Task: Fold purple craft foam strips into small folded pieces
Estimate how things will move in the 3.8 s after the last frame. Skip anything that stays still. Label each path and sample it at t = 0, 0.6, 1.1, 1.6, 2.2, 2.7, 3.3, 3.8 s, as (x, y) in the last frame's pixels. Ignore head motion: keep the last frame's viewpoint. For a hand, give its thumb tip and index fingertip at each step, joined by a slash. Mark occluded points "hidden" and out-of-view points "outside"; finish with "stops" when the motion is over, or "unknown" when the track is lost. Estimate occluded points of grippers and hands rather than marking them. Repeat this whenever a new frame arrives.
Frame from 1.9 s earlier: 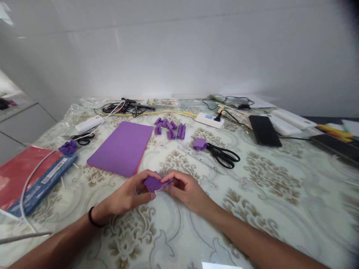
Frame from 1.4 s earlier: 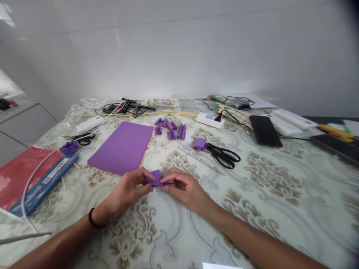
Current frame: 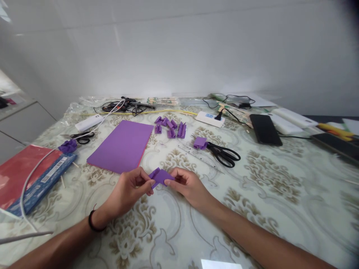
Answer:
small purple craft foam piece: (160, 177) (160, 174) (161, 175) (159, 178) (157, 179) (163, 190) (160, 194) (160, 197)
left hand: (155, 180)/(150, 186) (152, 177)/(149, 171) (154, 180)/(152, 182) (153, 181)/(146, 176) (157, 185)/(157, 190) (152, 188)/(161, 186) (156, 195)/(164, 194) (163, 203)/(161, 214)
right hand: (163, 180)/(173, 184) (165, 178)/(173, 182) (164, 178)/(169, 180) (163, 181)/(170, 184) (163, 184)/(167, 186) (166, 190)/(166, 191) (170, 192)/(166, 197) (167, 199)/(181, 211)

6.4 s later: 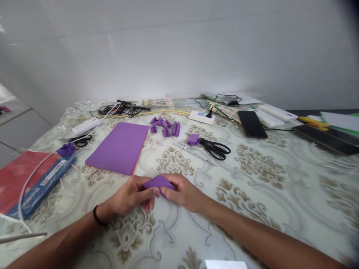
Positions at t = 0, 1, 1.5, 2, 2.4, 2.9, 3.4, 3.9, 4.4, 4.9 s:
small purple craft foam piece: (159, 183) (160, 184) (162, 196) (156, 184) (156, 183) (156, 183) (158, 187) (156, 186) (155, 186) (154, 189)
left hand: (159, 189)/(154, 201) (156, 187)/(160, 206) (161, 202)/(159, 215) (156, 189)/(150, 200) (156, 192)/(152, 201) (155, 190)/(154, 201) (157, 195)/(152, 204) (155, 195)/(151, 204) (154, 194)/(150, 203) (156, 198)/(154, 207)

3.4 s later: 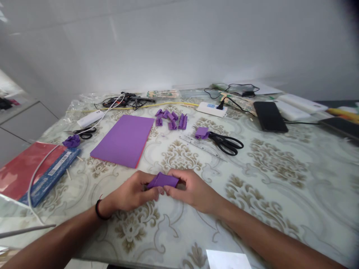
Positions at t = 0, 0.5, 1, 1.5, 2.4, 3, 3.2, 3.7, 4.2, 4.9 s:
left hand: (162, 189)/(156, 198) (160, 189)/(156, 198) (158, 188)/(154, 197) (161, 193)/(158, 201) (165, 184)/(161, 197) (161, 178)/(157, 194) (159, 176)/(158, 191) (162, 187)/(158, 196) (163, 186)/(161, 200) (159, 182)/(158, 195)
right hand: (164, 188)/(168, 191) (166, 189)/(168, 190) (165, 186)/(172, 188) (165, 190)/(169, 191) (164, 183)/(167, 188) (166, 181)/(174, 187) (167, 180)/(174, 186) (163, 188)/(171, 191) (162, 184)/(170, 192) (163, 181)/(170, 188)

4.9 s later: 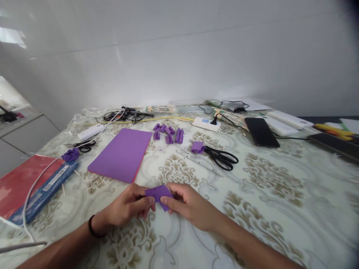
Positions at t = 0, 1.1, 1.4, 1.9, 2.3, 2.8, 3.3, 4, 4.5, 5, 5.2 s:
small purple craft foam piece: (160, 195) (160, 190) (159, 191) (158, 193) (155, 191) (157, 188) (156, 193) (155, 196) (156, 193) (159, 187) (159, 188)
left hand: (155, 199)/(154, 213) (155, 193)/(150, 201) (157, 197)/(153, 201) (158, 202)/(156, 206) (156, 198)/(151, 204) (156, 197)/(151, 203) (155, 200)/(152, 206) (152, 209)/(149, 206) (152, 204)/(151, 204) (151, 193)/(148, 196) (149, 193)/(146, 196)
right hand: (159, 199)/(166, 206) (161, 199)/(171, 202) (159, 198)/(168, 202) (157, 202)/(166, 204) (158, 202)/(167, 200) (161, 193)/(168, 198) (158, 201)/(168, 204) (157, 205)/(170, 209) (159, 202)/(172, 206) (159, 196)/(173, 202) (159, 196)/(174, 201)

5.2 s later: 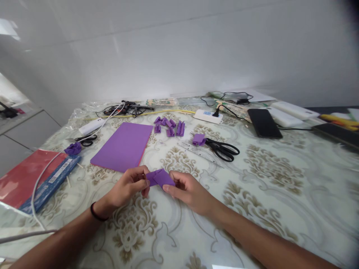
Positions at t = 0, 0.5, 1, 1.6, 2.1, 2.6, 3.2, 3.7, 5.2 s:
small purple craft foam piece: (160, 178) (160, 174) (159, 174) (159, 177) (163, 188) (159, 184) (159, 185) (160, 181) (163, 183)
left hand: (151, 183)/(148, 186) (152, 181)/(146, 181) (154, 181)/(148, 187) (157, 186)/(155, 190) (164, 200)/(160, 195) (162, 187)/(159, 190) (154, 176)/(154, 175) (158, 180)/(159, 181) (157, 181)/(154, 180)
right hand: (161, 186)/(175, 191) (163, 178)/(176, 186) (163, 179)/(177, 185) (167, 180)/(162, 173) (173, 184)/(162, 190) (164, 188)/(159, 187) (167, 184)/(156, 178) (168, 177)/(165, 183) (165, 183)/(165, 187)

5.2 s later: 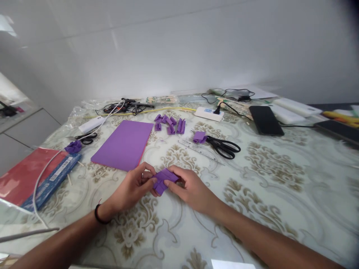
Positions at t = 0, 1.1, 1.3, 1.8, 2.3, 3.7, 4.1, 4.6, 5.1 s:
small purple craft foam piece: (163, 180) (160, 179) (160, 180) (162, 182) (164, 185) (163, 188) (162, 178) stops
left hand: (158, 179)/(155, 178) (156, 179)/(151, 175) (157, 181)/(154, 169) (155, 181)/(160, 182) (159, 188)/(164, 183) (159, 196)/(163, 196) (159, 186)/(162, 187) stops
right hand: (165, 181)/(166, 184) (165, 178)/(165, 171) (164, 177)/(164, 176) (166, 179)/(166, 181) (167, 185)/(167, 187) (170, 188)/(168, 195) (165, 190)/(163, 178) (166, 185)/(164, 187) (165, 187)/(167, 191)

